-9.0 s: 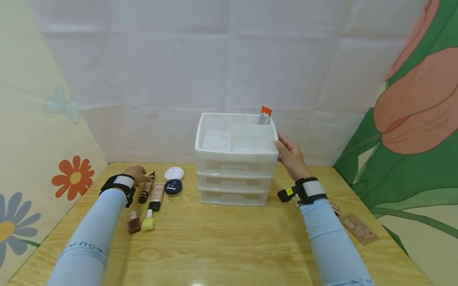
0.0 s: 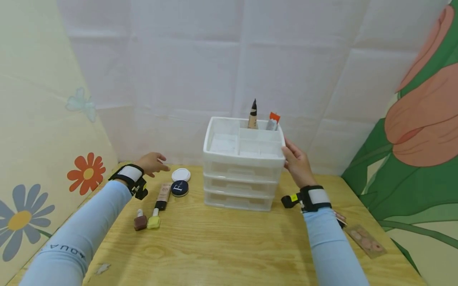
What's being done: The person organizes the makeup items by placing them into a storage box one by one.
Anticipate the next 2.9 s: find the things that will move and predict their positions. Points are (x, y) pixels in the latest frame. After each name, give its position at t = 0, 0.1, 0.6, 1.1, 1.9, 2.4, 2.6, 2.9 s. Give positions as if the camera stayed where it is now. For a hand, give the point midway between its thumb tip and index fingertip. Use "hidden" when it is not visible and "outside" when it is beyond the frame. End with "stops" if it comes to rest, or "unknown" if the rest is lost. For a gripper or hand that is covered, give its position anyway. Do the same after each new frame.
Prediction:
BB cream tube with black cap: (163, 196) (163, 196) (163, 196) (163, 199) (162, 199) (164, 184) (164, 178) (161, 171)
left hand: (176, 165) (175, 170) (174, 185) (177, 189) (176, 193) (174, 186) (174, 180) (172, 162)

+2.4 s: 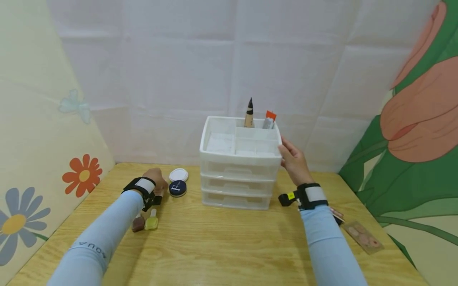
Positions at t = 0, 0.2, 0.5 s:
BB cream tube with black cap: (161, 185) (161, 179) (158, 171)
left hand: (172, 186) (171, 180) (169, 162)

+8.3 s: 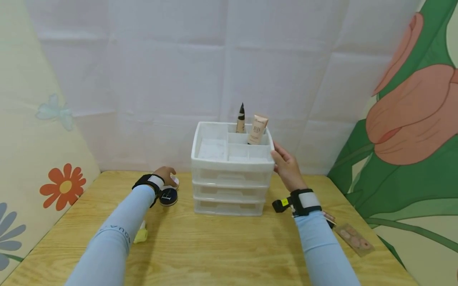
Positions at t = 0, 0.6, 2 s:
round white compact: (175, 180) (175, 180) (166, 156)
left hand: (185, 180) (185, 182) (180, 157)

